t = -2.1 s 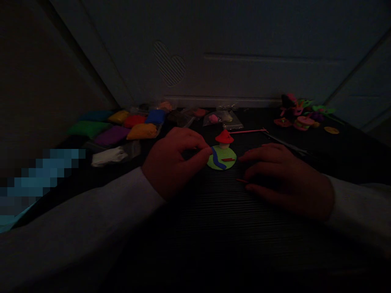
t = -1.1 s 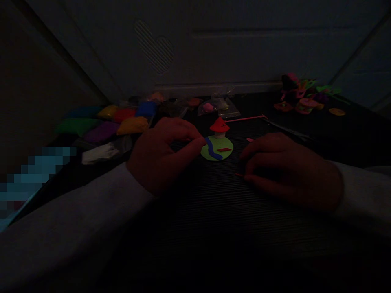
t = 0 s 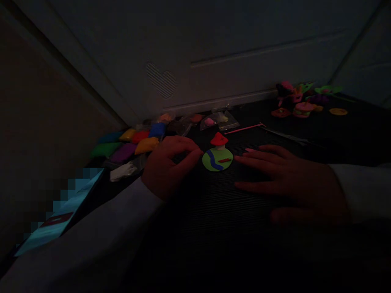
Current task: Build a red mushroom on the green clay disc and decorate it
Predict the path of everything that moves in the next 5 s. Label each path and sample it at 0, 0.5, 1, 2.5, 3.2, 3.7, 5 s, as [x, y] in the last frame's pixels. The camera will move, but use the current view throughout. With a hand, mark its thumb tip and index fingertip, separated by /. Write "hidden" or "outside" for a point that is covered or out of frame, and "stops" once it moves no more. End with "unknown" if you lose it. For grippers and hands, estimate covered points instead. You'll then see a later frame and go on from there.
thin red-brown clay strip: hidden hidden hidden [242, 184] [242, 184] [242, 184] [224, 165]
left hand: [201, 152]/[200, 155] [202, 153]/[200, 156] [199, 152]/[199, 155] [202, 153]/[199, 155] [214, 172]/[204, 140] [216, 171]/[207, 139] [213, 171]/[209, 147]
right hand: [266, 216]/[237, 186] [268, 218]/[237, 186] [266, 215]/[238, 185] [264, 198]/[238, 171] [255, 182]/[249, 182] [267, 157]/[259, 152] [236, 167]/[230, 167]

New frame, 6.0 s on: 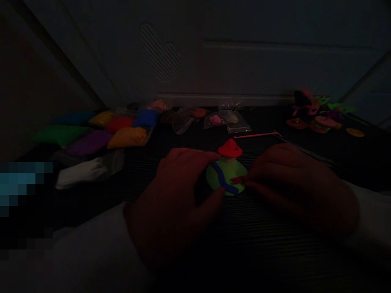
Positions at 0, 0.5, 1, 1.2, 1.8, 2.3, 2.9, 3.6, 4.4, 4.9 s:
left hand: [221, 189]/[223, 162] [219, 190]/[231, 173] [222, 194]/[235, 176] [221, 195]/[233, 176] [224, 202]/[244, 180] [223, 197]/[236, 175] [219, 189]/[228, 172] [192, 162]/[197, 156] outside/[254, 249] [271, 279]/[255, 245]
right hand: [252, 183]/[243, 182] [264, 195]/[250, 190] [262, 191]/[246, 185] [264, 191]/[246, 184] [262, 193]/[243, 183] [263, 195]/[241, 187] [261, 190]/[239, 177] [264, 177]/[248, 169] [286, 273]/[278, 268] [272, 263]/[265, 253]

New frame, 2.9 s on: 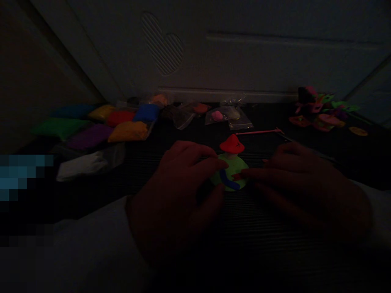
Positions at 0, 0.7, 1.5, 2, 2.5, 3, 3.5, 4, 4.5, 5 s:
small red-brown clay lump: hidden [195, 153] hidden hidden [245, 214] [223, 168] [264, 205] [196, 152] stops
left hand: [220, 185]/[230, 168] [194, 158]/[198, 152] [274, 285]/[254, 243] [271, 271]/[255, 239] [241, 211]/[232, 202] [224, 171]/[214, 159] [250, 197]/[237, 184] [198, 150]/[190, 141] [284, 200]/[274, 209] [308, 214]/[303, 226]
right hand: [262, 187]/[240, 173] [265, 173]/[250, 165] [286, 266]/[277, 262] [271, 257]/[265, 247] [309, 278]/[314, 270] [296, 209]/[294, 187] [288, 225]/[277, 219] [278, 224]/[269, 217] [299, 219]/[301, 212] [308, 228]/[306, 216]

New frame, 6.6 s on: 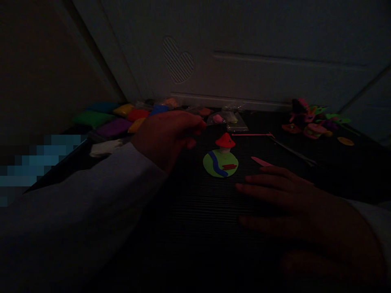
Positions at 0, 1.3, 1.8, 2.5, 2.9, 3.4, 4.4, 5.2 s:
thin red-brown clay strip: hidden [244, 210] hidden hidden hidden hidden [239, 204] [239, 204]
right hand: [274, 252]/[242, 215] [258, 219]/[252, 211] [273, 255]/[240, 215] [284, 271]/[241, 215] [285, 276]/[241, 215] [286, 282]/[240, 220] [273, 238]/[242, 193] [271, 268]/[236, 208]

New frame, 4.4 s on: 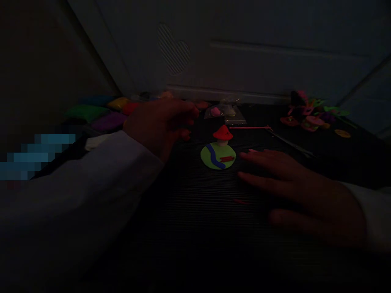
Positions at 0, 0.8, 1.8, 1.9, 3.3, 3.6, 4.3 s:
left hand: [184, 109]/[190, 109] [184, 111]/[193, 112] [192, 112]/[193, 114] stops
right hand: [268, 225]/[239, 184] [265, 253]/[233, 198] [265, 253]/[232, 198] unknown

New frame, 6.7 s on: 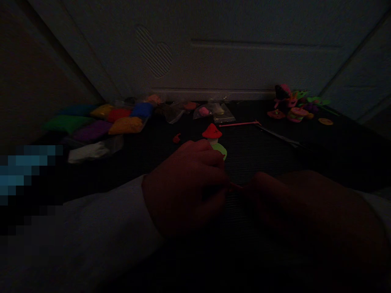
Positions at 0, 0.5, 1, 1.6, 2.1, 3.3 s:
pink plastic clay knife: [238, 189] [238, 187] [247, 169] [254, 159] [247, 157] [263, 156]
left hand: [225, 189]/[226, 194] [223, 183]/[224, 187] [223, 169]/[226, 168] [232, 182]/[233, 185] [175, 135]/[176, 139] [181, 137]/[184, 129]
right hand: [258, 198]/[253, 199] [259, 198]/[252, 197] [265, 178]/[254, 170] [262, 163]/[248, 154] [265, 166]/[250, 160] [240, 199]/[241, 195]

